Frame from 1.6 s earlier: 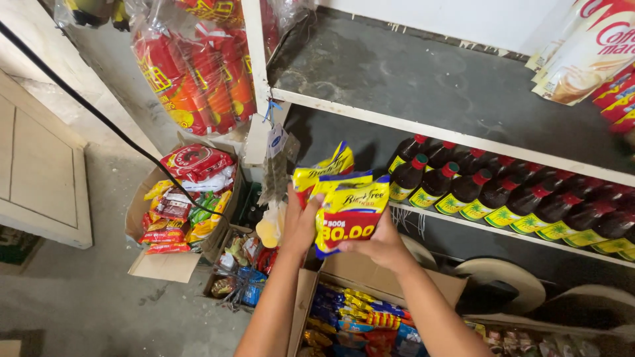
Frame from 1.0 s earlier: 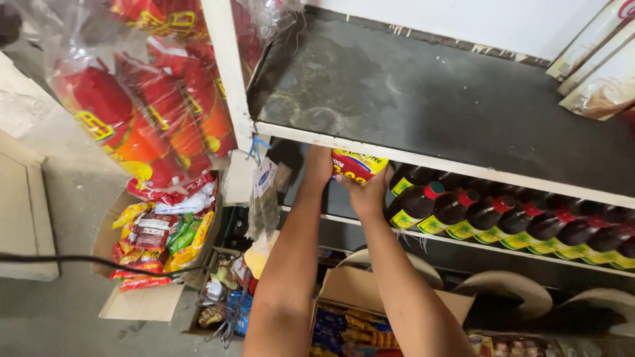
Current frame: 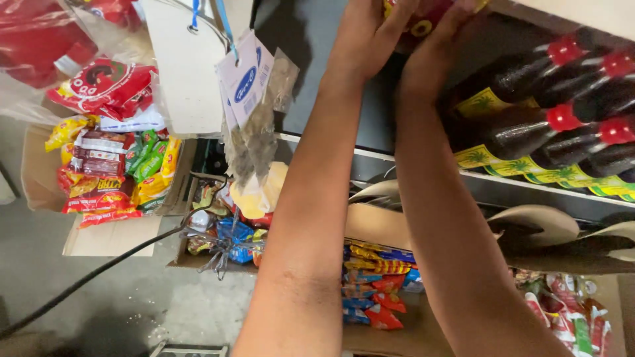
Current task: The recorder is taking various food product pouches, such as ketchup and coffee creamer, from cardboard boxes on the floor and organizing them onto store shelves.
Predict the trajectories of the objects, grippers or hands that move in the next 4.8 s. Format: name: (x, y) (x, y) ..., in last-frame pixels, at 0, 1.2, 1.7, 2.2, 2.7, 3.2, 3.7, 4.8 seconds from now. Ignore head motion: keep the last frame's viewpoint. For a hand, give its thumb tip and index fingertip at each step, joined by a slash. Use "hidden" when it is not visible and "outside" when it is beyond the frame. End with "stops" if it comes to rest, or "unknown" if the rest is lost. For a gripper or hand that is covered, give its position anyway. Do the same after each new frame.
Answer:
yellow Birch Tree milk pouches: (427, 18) outside outside outside (618, 3) stops
blue Bear Brand milk pouch: hidden hidden hidden hidden (418, 266) (418, 266) (416, 279) (436, 193)
right hand: (462, 10)/outside outside outside outside (410, 257)/(411, 233) (441, 305)/(448, 298) (442, 285)/(451, 284) (570, 325)/(612, 263)

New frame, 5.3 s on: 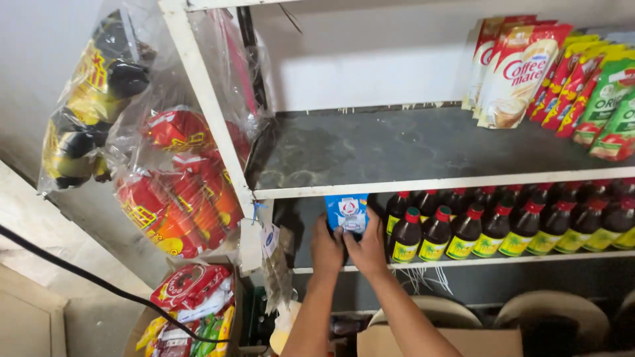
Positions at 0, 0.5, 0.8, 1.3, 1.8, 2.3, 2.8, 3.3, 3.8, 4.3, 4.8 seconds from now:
blue Bear Brand milk pouch: (346, 213) (345, 203) (344, 192) (342, 201) (344, 199) (344, 199) (344, 199) (344, 199) (344, 199) hidden hidden
left hand: (339, 226)/(327, 212) (336, 235)/(324, 216) (339, 234)/(332, 215) (341, 237)/(334, 224) outside outside outside outside outside outside outside
right hand: (347, 232)/(368, 204) (343, 236)/(353, 222) (340, 226)/(355, 215) (341, 232)/(354, 217) outside outside outside outside outside outside outside

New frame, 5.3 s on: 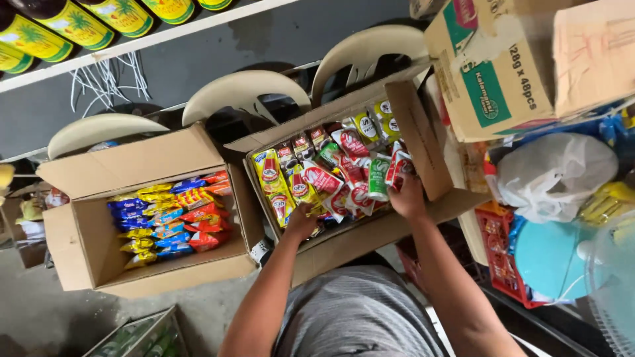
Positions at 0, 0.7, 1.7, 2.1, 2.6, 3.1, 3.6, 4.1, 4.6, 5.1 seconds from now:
green Del Monte tomato paste pouch: (330, 153) (330, 153) (330, 153) (330, 153) (330, 153) (330, 153) (329, 152) (300, 153) (294, 185) (295, 185)
yellow UFC ketchup pouch: hidden hidden hidden hidden hidden hidden hidden (326, 163) (323, 165) (353, 152)
red and white soy sauce pouch: (321, 178) (321, 178) (320, 174) (319, 178) (292, 183) (293, 180) (293, 180) hidden hidden hidden
red and white soy sauce pouch: (351, 173) (351, 173) (351, 173) (348, 156) (359, 162) (356, 166) (357, 149) (384, 150) (384, 150) hidden
left hand: (317, 216)/(313, 206) (293, 223)/(292, 217) (324, 179)/(318, 181) (316, 183)/(312, 188) (324, 184)/(307, 172) (349, 195)/(351, 192) (322, 163)/(314, 154) (303, 166)/(294, 161) (300, 185)/(297, 181) (299, 184)/(295, 180)
right hand: (388, 188)/(396, 174) (346, 202)/(347, 185) (350, 181)/(342, 153) (358, 176)/(357, 161) (371, 166)/(375, 162) (370, 167)/(369, 156) (359, 183)/(361, 178) (341, 175)/(346, 166) (335, 174)/(338, 167) (357, 157)/(355, 150)

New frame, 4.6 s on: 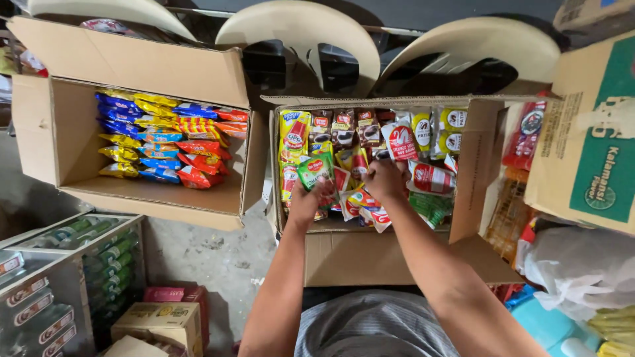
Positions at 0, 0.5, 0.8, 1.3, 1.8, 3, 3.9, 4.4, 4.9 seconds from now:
green Del Monte tomato paste pouch: (316, 173) (319, 182) (329, 183) (357, 197) (363, 289) (401, 247) (394, 222) (362, 201) hidden
yellow UFC ketchup pouch: (356, 163) (401, 171) (425, 173) (403, 180) (423, 222) (445, 205) hidden hidden hidden
left hand: (325, 181)/(324, 174) (326, 182)/(322, 173) (335, 188)/(326, 174) (361, 200)/(354, 177) (365, 269)/(355, 230) (400, 240)/(393, 207) (371, 216)/(385, 204) (354, 231)/(340, 208) unknown
right hand: (365, 177)/(372, 172) (404, 180)/(404, 170) (418, 193)/(427, 164) (408, 192)/(403, 168) (464, 220)/(424, 195) (437, 227)/(442, 192) (395, 224)/(388, 198) (368, 193)/(363, 174) unknown

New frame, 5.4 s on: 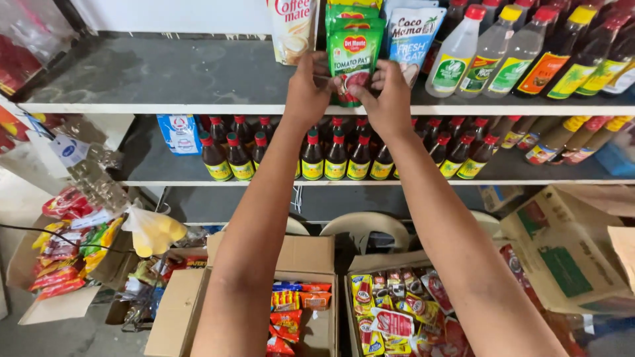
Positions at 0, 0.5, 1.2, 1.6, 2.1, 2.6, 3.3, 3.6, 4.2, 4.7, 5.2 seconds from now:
green Del Monte tomato paste pouch: (352, 65) (308, 50) (294, 36) (294, 35) (297, 60) hidden hidden hidden hidden hidden hidden
green and white vinegar pouch: hidden hidden hidden hidden hidden (488, 334) (488, 334) (486, 335) (508, 319) stops
red and yellow sauce pouch: (448, 327) (448, 327) (448, 327) (448, 327) (448, 327) (448, 327) (448, 327) (448, 328) (448, 331) (431, 328) outside
left hand: (339, 80)/(326, 60) (294, 66)/(286, 49) (282, 53)/(276, 42) (282, 48)/(270, 33) (328, 205)/(327, 195) (407, 335)/(401, 317) (484, 343)/(464, 299) (461, 337)/(453, 307) (442, 320)/(438, 326) (427, 303)/(417, 302) (494, 341)/(478, 314)
right hand: (350, 88)/(374, 65) (312, 90)/(333, 50) (287, 75)/(313, 36) (292, 81)/(310, 40) (329, 228)/(334, 203) (449, 332)/(455, 326) (514, 340)/(518, 332) (495, 345)/(498, 324) (474, 331)/(465, 299) (459, 316)/(454, 299) (522, 314)/(511, 319)

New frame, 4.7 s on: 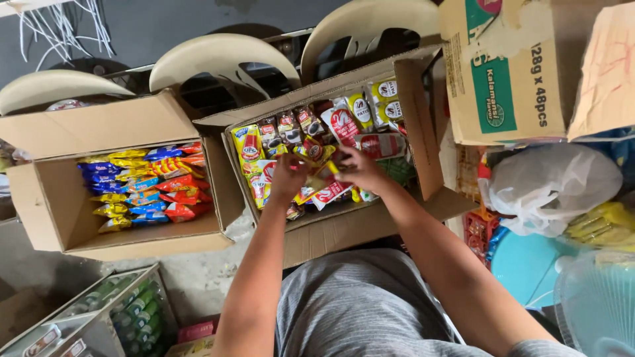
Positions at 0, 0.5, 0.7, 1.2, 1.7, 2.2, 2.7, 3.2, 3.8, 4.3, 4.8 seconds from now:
red and white soy sauce pouch: hidden hidden hidden (390, 159) (375, 174) (375, 174) (372, 173) (385, 182) (261, 191) (155, 233) (82, 266)
green and white vinegar pouch: (397, 171) (397, 171) (397, 171) (357, 172) (351, 174) (349, 178) stops
green and white vinegar pouch: hidden hidden hidden (379, 189) (394, 177) (398, 168) stops
red and yellow sauce pouch: (319, 178) (326, 209) stops
left hand: (306, 160)/(299, 159) (382, 185)/(373, 158) (391, 172)/(357, 149) (351, 171)/(342, 165) (345, 186)/(330, 165) (338, 189)/(334, 174) (333, 155)/(318, 151) (337, 160)/(334, 166) (286, 189)/(285, 180) (155, 239)/(154, 220) (70, 258)/(87, 241)
right hand: (339, 173)/(342, 149) (431, 145)/(421, 149) (416, 154)/(421, 146) (395, 182)/(394, 179) (399, 172)/(409, 165) (382, 179)/(413, 157) (365, 173)/(378, 170) (384, 178)/(387, 168) (288, 211)/(276, 186) (186, 242)/(200, 206) (122, 269)/(126, 241)

